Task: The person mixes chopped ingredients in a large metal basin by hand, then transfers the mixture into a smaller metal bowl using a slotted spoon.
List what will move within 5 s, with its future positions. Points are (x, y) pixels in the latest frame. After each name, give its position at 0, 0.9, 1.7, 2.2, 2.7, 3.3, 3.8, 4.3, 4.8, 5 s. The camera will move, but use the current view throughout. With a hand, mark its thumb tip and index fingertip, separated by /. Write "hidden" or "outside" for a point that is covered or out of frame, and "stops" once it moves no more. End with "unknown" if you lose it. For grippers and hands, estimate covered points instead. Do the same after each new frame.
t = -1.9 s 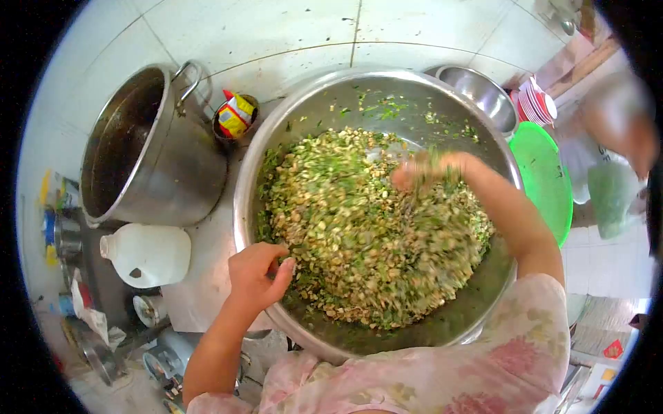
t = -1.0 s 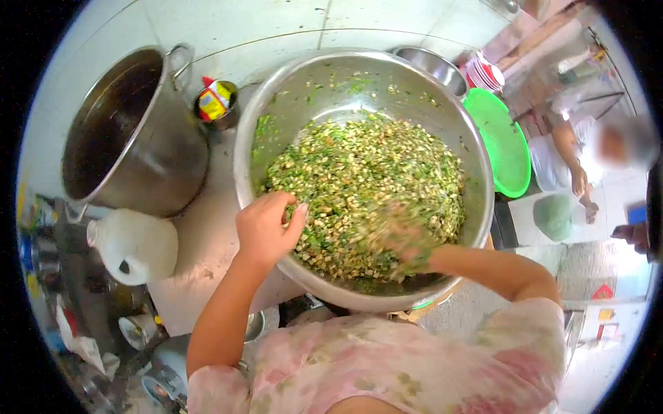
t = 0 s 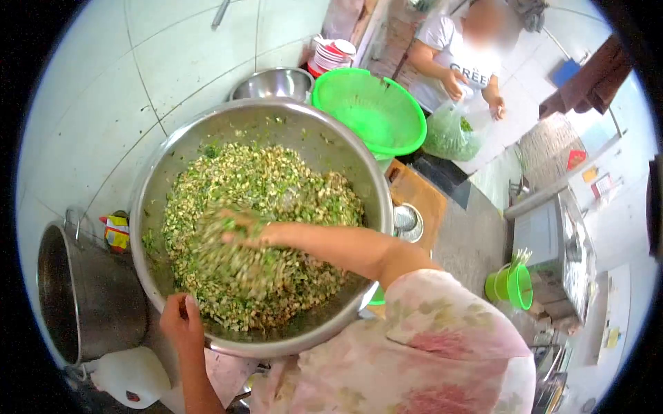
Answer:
chopped vegetable mixture: (259, 233) (245, 237) (243, 233) (245, 235) (241, 231) (237, 228) (248, 224) (254, 221) (246, 227) (249, 236)
right hand: (234, 272)/(233, 252) (263, 231)/(270, 219) (280, 210)/(273, 191) (233, 226)/(229, 211) (257, 293)/(244, 278) (268, 312)/(257, 304) (237, 211)/(238, 208) (223, 231)/(225, 228) (210, 154)/(216, 160) (213, 234)/(216, 230)

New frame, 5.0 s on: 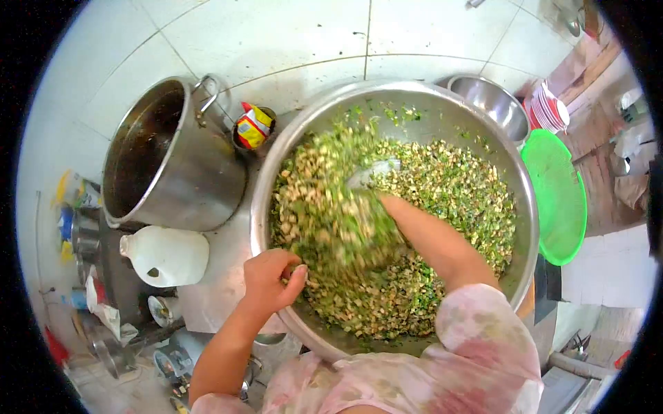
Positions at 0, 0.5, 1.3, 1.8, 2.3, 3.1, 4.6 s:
chopped vegetable mixture: (388, 230) (390, 237) (398, 242) (400, 225) (380, 233) (378, 230) (374, 220)
right hand: (357, 203)/(359, 198) (318, 176)/(320, 172) (354, 265)/(346, 244) (480, 181)/(486, 176) (323, 284)/(311, 261) (387, 255)/(400, 241) (330, 272)/(315, 253)

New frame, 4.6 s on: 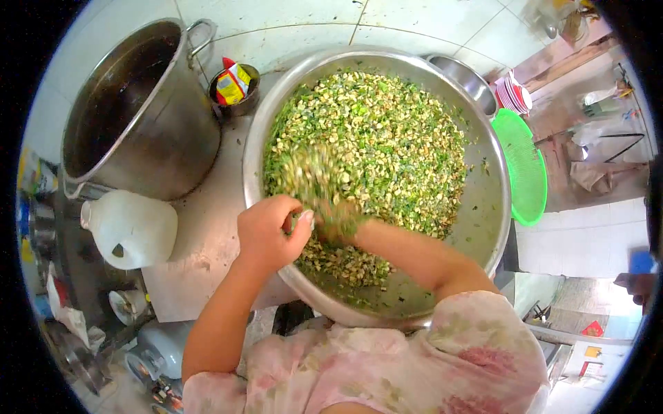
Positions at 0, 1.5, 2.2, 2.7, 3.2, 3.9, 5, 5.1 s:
left hand: (306, 214)/(297, 215) (297, 209)/(288, 210) (303, 217)/(296, 211) (287, 225)/(288, 219) (284, 216)/(291, 213) (294, 218)/(288, 221) (331, 206)/(315, 209) (401, 204)/(377, 205)
right hand: (320, 230)/(304, 211) (447, 228)/(429, 223) (407, 64)/(411, 66) (310, 225)/(300, 212) (438, 154)/(435, 134) (334, 263)/(326, 269) (520, 307)/(512, 298) (511, 310)/(504, 306)

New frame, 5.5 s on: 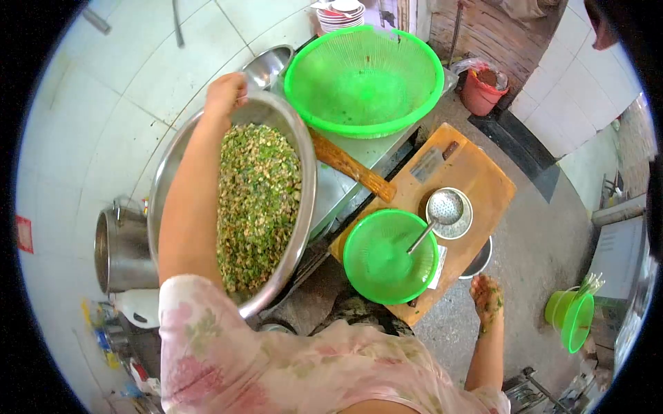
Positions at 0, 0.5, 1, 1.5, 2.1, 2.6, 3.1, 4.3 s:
small metal bowl: (265, 70) (269, 62) (241, 42) (104, 204) (172, 328) (192, 319) (202, 317) (184, 310)
metal slotted spoon: (440, 213) (440, 213) (440, 213) (440, 211) (503, 206) (252, 193) (308, 194) (168, 287)
left hand: (243, 75)/(246, 77) (276, 75)/(269, 71) (240, 33)/(239, 39) (92, 265)/(80, 254) (189, 360)/(184, 358) (194, 362)/(184, 351) (178, 351)/(173, 353) (160, 348)/(152, 342)
right hand: (487, 277)/(481, 275) (484, 301)/(478, 300) (467, 251)/(462, 251) (436, 227)/(440, 228) (504, 216)/(500, 217) (236, 190)/(242, 173) (294, 185)/(303, 189) (144, 274)/(151, 274)

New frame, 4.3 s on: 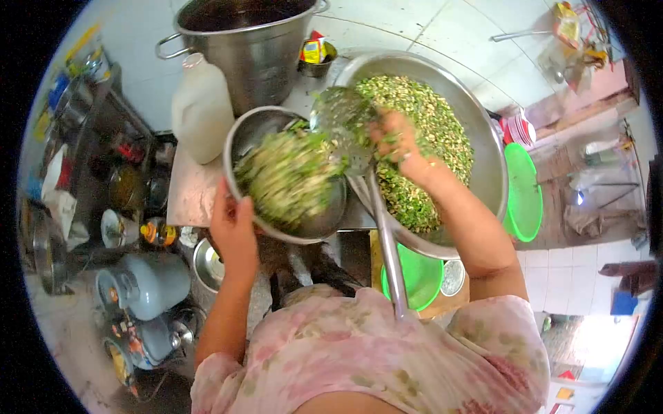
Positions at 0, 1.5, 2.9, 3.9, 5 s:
metal slotted spoon: (354, 150) (413, 158) (442, 175) (435, 167) (432, 183)
left hand: (244, 199)/(225, 174) (223, 184)/(202, 178) (221, 175)/(202, 170) (346, 248)/(341, 229) (353, 247)/(354, 241)
right hand: (381, 116)/(374, 122) (441, 141)/(438, 143) (452, 169)/(449, 171) (458, 151)/(456, 150) (447, 176)/(441, 174)

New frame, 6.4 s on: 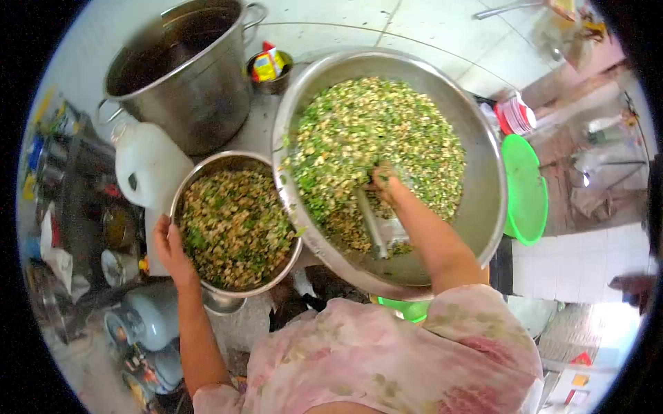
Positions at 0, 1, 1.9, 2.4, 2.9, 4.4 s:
small metal bowl: (236, 224) (238, 223) (233, 228) (231, 245) (249, 238) (467, 413)
metal slotted spoon: (359, 191) (289, 229) (406, 212) (419, 210) (419, 210) hidden
left hand: (171, 227)/(165, 216) (169, 230)/(162, 221) (168, 239)/(160, 226) (166, 253)/(159, 244) (173, 234)/(179, 224) outside/(484, 413)
right hand: (388, 167)/(378, 167) (313, 186)/(310, 187) (422, 206)/(428, 204) (516, 112)/(506, 111) (355, 330)/(348, 316) outside

